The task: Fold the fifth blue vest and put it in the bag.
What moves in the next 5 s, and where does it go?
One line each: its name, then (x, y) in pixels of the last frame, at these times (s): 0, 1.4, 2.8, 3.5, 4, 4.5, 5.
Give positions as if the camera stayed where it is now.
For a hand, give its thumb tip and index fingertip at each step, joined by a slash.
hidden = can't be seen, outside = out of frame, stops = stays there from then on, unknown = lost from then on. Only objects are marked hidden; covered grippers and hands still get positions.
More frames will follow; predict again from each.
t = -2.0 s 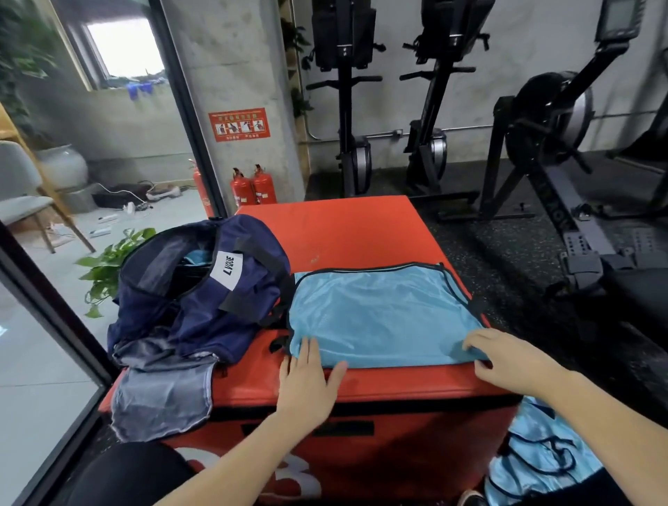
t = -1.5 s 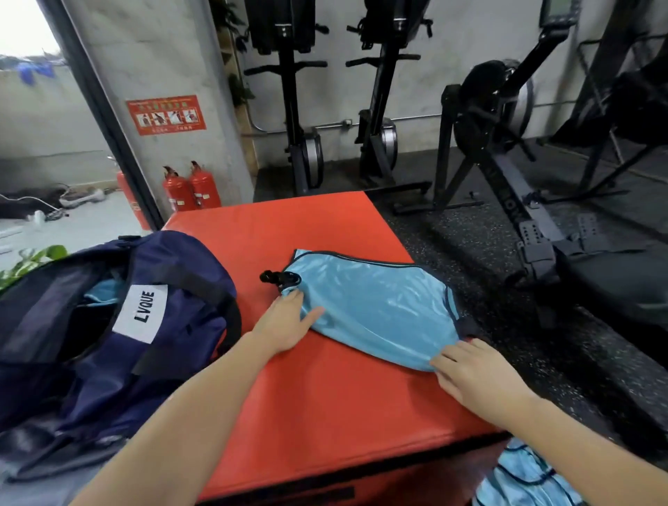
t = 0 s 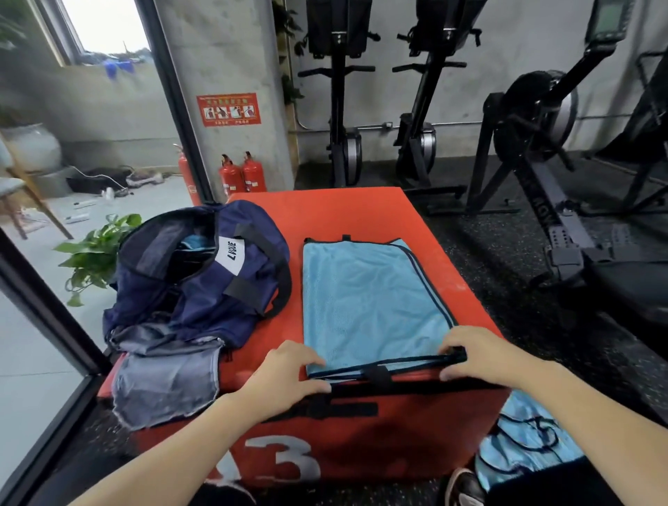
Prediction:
light blue vest with black trim: (371, 308) (384, 324) (364, 320) (378, 320) (375, 320) (379, 301) (369, 300)
left hand: (335, 389)/(324, 365) (316, 295)/(321, 292) (325, 276)/(328, 262) (321, 271)/(314, 279) (359, 277)/(345, 269) (379, 294)/(380, 281) (349, 352)/(347, 341)
right hand: (437, 378)/(439, 360) (435, 286)/(434, 291) (360, 282)/(360, 253) (401, 274)/(400, 277) (416, 295)/(418, 297) (417, 319)/(421, 318) (406, 348)/(396, 340)

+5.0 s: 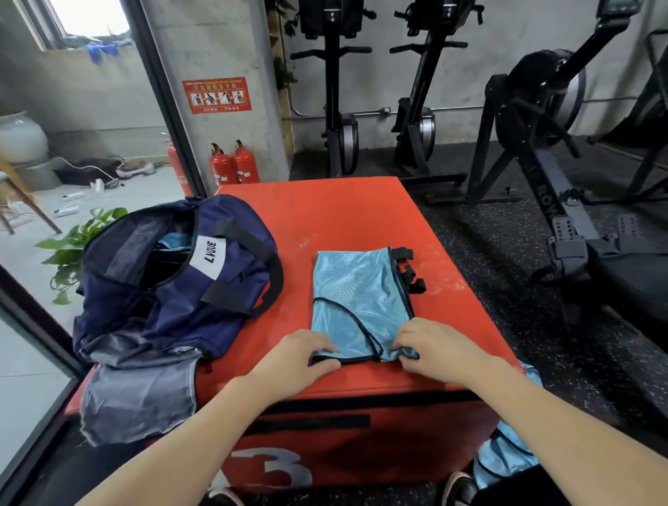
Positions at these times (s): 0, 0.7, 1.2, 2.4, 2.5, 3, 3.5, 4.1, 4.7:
light blue vest with black trim: (360, 305) (359, 295) (369, 313) (362, 312) (362, 312) (369, 310) (365, 307) (356, 288) (356, 284)
left hand: (338, 362)/(336, 349) (335, 336)/(327, 344) (331, 299)/(331, 311) (307, 311)/(314, 281) (304, 310)/(310, 275) (326, 300)/(338, 288) (331, 304)/(332, 305) (339, 322)/(345, 321) (344, 307)/(343, 306)
right hand: (400, 357)/(390, 348) (400, 333)/(398, 329) (404, 294)/(390, 279) (375, 274)/(384, 273) (375, 274)/(384, 276) (393, 256)/(407, 248) (386, 303)/(400, 312) (371, 325)/(368, 321) (386, 319)/(385, 309)

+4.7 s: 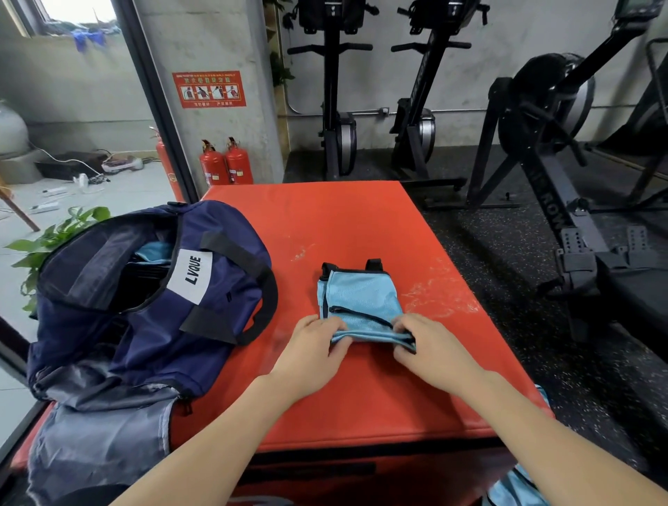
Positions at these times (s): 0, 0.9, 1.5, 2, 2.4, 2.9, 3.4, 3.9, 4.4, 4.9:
light blue vest with black trim: (361, 308) (370, 344) (368, 338) (370, 340) (363, 348) (314, 306) (187, 246) (174, 245) (202, 273) (195, 284)
left hand: (347, 336)/(346, 335) (339, 319)/(345, 311) (363, 324)/(342, 350) (357, 337)/(353, 332) (339, 332)/(347, 321) (262, 314)/(272, 289) (70, 262)/(65, 245) (78, 262)/(81, 244) (119, 285)/(112, 261) (131, 304)/(125, 283)
right hand: (395, 350)/(394, 338) (393, 313)/(396, 318) (384, 321)/(399, 315) (376, 341)/(377, 335) (365, 339)/(353, 327) (318, 311)/(332, 288) (174, 245)/(170, 243) (142, 255)/(135, 236) (172, 289)/(168, 278) (171, 295)/(173, 284)

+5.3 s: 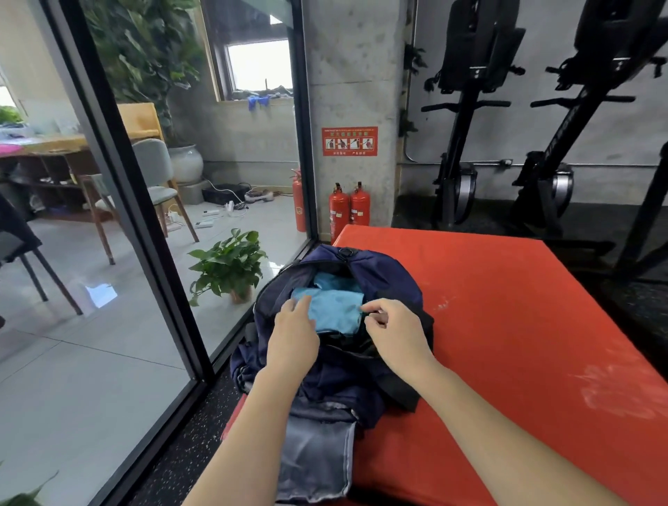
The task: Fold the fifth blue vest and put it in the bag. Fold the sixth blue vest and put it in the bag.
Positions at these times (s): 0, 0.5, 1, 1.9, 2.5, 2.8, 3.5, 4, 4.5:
left hand: (309, 321)/(307, 296) (502, 375)/(499, 348) outside outside outside outside outside outside outside/(667, 72)
right hand: (375, 319)/(364, 311) (567, 409)/(554, 397) outside outside outside outside unknown

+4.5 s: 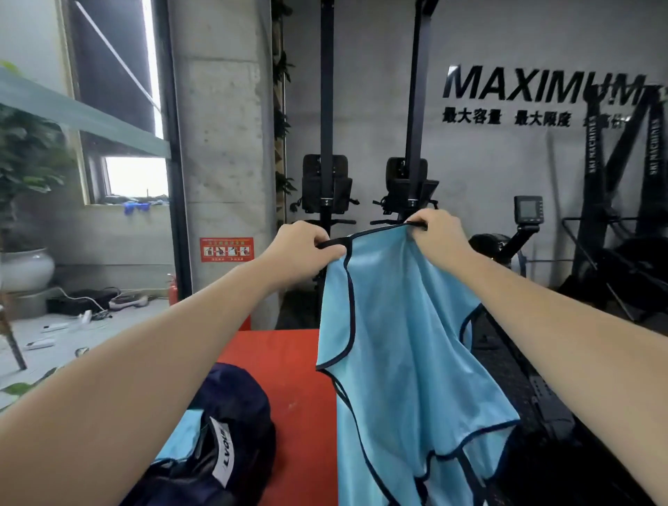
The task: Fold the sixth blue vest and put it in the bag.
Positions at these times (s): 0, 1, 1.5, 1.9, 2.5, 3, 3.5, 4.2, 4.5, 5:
light blue vest with black trim: (407, 365) (354, 460) (358, 463) (365, 457) (366, 455) (358, 453) (358, 459) (363, 455) stops
left hand: (343, 247)/(325, 262) outside (314, 457)/(312, 462) (326, 438)/(328, 439) (335, 449)/(332, 447) (305, 421)/(309, 417) (289, 427)/(293, 407) (331, 471)/(334, 461) (334, 455)/(339, 446) (349, 493)/(354, 477)
right hand: (415, 232)/(405, 228) outside (357, 459)/(359, 465) (340, 471)/(347, 459) (346, 448)/(348, 452) (402, 434)/(401, 429) (408, 439)/(409, 428) (369, 499)/(367, 489) (365, 481)/(361, 466) outside/(360, 478)

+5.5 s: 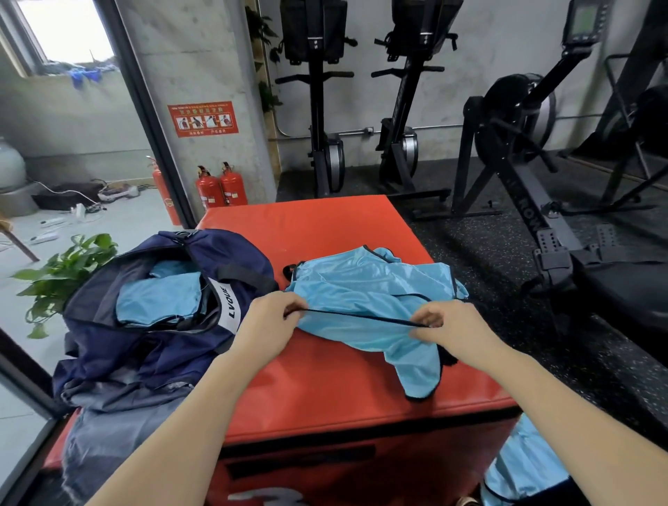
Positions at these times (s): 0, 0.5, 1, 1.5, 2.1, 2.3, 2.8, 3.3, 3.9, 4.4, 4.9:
light blue vest with black trim: (376, 303) (375, 303) (364, 339) (367, 336) (375, 337) (376, 332) (374, 329) (367, 331) (365, 335) (364, 327) (377, 312)
left hand: (299, 313)/(309, 309) (263, 325)/(279, 322) (245, 397)/(268, 397) (287, 346)/(294, 355) (354, 283)/(359, 278) (366, 281)/(367, 266) (351, 288)/(358, 285) (293, 322)/(302, 317) (257, 396)/(281, 396) (294, 411)/(286, 392) (252, 347)/(267, 346)
right hand: (410, 336)/(411, 327) (465, 311)/(462, 306) (445, 421)/(449, 409) (431, 310)/(457, 337) (396, 290)/(394, 290) (386, 274)/(383, 278) (414, 289)/(407, 287) (461, 314)/(445, 322) (453, 430)/(457, 411) (452, 380)/(458, 390) (505, 358)/(467, 342)

